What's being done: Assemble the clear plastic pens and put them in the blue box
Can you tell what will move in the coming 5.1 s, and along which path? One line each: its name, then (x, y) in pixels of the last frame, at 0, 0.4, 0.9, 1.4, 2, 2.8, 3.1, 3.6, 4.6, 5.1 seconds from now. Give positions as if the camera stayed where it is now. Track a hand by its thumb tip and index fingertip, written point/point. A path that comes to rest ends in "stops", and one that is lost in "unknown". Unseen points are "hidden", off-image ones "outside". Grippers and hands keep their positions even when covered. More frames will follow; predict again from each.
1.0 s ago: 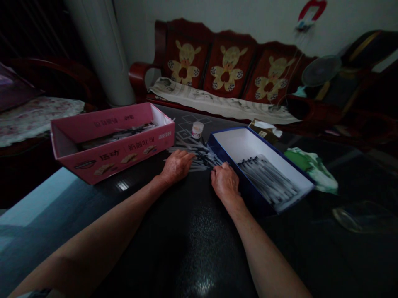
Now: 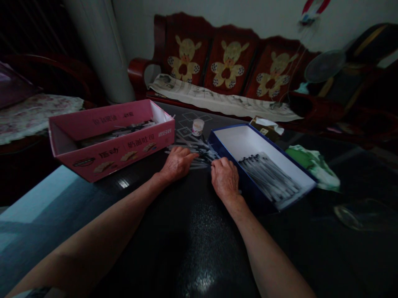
left hand: (192, 159)/(198, 155) (202, 166)/(202, 162) (196, 160)/(196, 157) (199, 161)/(206, 154) (197, 161)/(205, 156) (200, 163)/(203, 158) (200, 164)/(204, 160) (200, 165)/(202, 161) (202, 166)/(202, 165) (202, 167)/(202, 166)
right hand: (214, 166)/(213, 166) (206, 167)/(204, 164) (216, 163)/(210, 160) (218, 160)/(213, 155) (223, 180)/(219, 182) (209, 162)/(208, 159) (207, 163)/(206, 159) (207, 164)/(205, 161) (207, 162)/(206, 169) (208, 164)/(207, 173)

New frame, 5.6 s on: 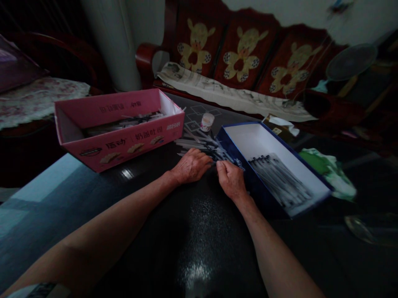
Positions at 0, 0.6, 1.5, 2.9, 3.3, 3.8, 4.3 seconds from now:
clear plastic pen: (215, 163) (213, 163) (200, 153) (204, 154) (210, 154) (200, 149) (200, 151)
left hand: (210, 166)/(211, 163) (211, 166)/(212, 164) (203, 144)/(203, 151) (206, 159)/(210, 153) (206, 161)/(213, 153) (201, 153)/(206, 145) (201, 153)/(205, 147)
right hand: (218, 163)/(216, 171) (215, 165)/(213, 171) (202, 167)/(196, 178) (222, 167)/(220, 165) (221, 159)/(220, 153) (224, 167)/(219, 161) (236, 185)/(231, 183)

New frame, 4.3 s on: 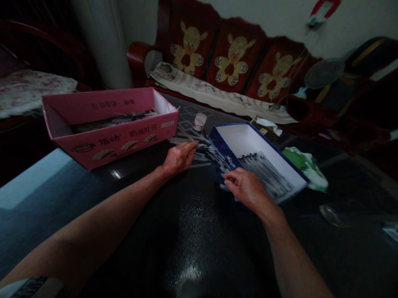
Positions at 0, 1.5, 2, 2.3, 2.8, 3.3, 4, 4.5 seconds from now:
clear plastic pen: (193, 148) (201, 154) (201, 152) (206, 152) (208, 155) (240, 153) (271, 161) hidden
left hand: (195, 150)/(198, 144) (199, 155)/(196, 160) (198, 156)/(194, 161) (199, 156)/(199, 152) (192, 149)/(198, 145) (188, 148)/(195, 130) (188, 148)/(196, 135) (185, 148)/(193, 135)
right hand: (227, 180)/(223, 178) (205, 151)/(206, 147) (203, 152)/(204, 150) (206, 151)/(210, 149) (203, 155)/(204, 153) (235, 149)/(229, 144) (271, 165)/(265, 158) (241, 152)/(243, 159)

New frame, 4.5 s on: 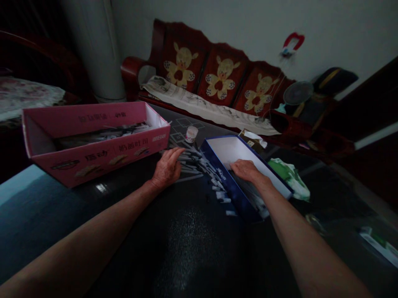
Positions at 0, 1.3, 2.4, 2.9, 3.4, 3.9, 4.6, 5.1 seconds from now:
pile of loose pen parts: (195, 161) (195, 161) (195, 161) (195, 161) (195, 161) (195, 161) (188, 160) (185, 159)
left hand: (177, 162)/(185, 149) (192, 163)/(193, 160) (181, 157)/(181, 154) (179, 157)/(178, 155) (174, 155)/(174, 153) (188, 166)/(188, 162) (177, 155)/(179, 151) (185, 145)/(185, 141)
right hand: (231, 165)/(233, 171) (194, 169)/(191, 165) (202, 173)/(199, 169) (206, 168)/(203, 169) (206, 168)/(202, 169) (208, 166)/(204, 164) (184, 145)/(188, 145) (186, 148)/(189, 147)

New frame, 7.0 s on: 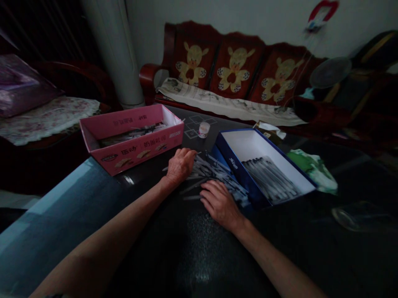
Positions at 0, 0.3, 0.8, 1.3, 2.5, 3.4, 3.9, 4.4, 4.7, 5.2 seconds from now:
clear plastic pen barrel: hidden hidden hidden (220, 164) (214, 159) (210, 160) stops
left hand: (193, 157)/(196, 154) (199, 160)/(202, 157) (198, 157)/(199, 155) (203, 162)/(205, 157) (206, 163)/(210, 154) (211, 169)/(211, 164) (210, 169)/(213, 167) stops
right hand: (204, 200)/(197, 195) (226, 203)/(223, 188) (233, 172)/(229, 166) (229, 173)/(224, 171) (218, 167)/(216, 162) (216, 168)/(214, 164) (216, 169)/(213, 166) (221, 166)/(216, 172) (217, 169)/(214, 172) (219, 168)/(215, 173)

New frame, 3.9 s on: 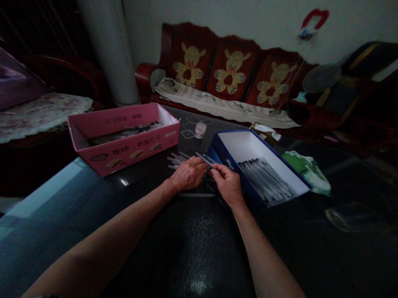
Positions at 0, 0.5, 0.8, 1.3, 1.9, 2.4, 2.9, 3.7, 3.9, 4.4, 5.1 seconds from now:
clear plastic pen: hidden hidden hidden hidden hidden hidden hidden (191, 154) (194, 151) (194, 159) (195, 162)
left hand: (206, 170)/(209, 167) (208, 170)/(210, 168) (208, 171)/(210, 169) (207, 171)/(210, 169) (208, 171)/(210, 169) (208, 172)/(210, 170) (209, 172)/(209, 171) (194, 149)/(198, 146) (194, 156)/(200, 150) (199, 161)/(197, 158) (200, 163)/(198, 161)
right hand: (213, 170)/(210, 166) (218, 166)/(212, 173) (214, 170)/(211, 173) (215, 169)/(211, 174) (215, 169)/(211, 170) (214, 170)/(211, 173) (213, 169)/(210, 175) (214, 169)/(210, 171) (225, 179)/(222, 180) (237, 189)/(231, 191) (232, 194)/(223, 193)

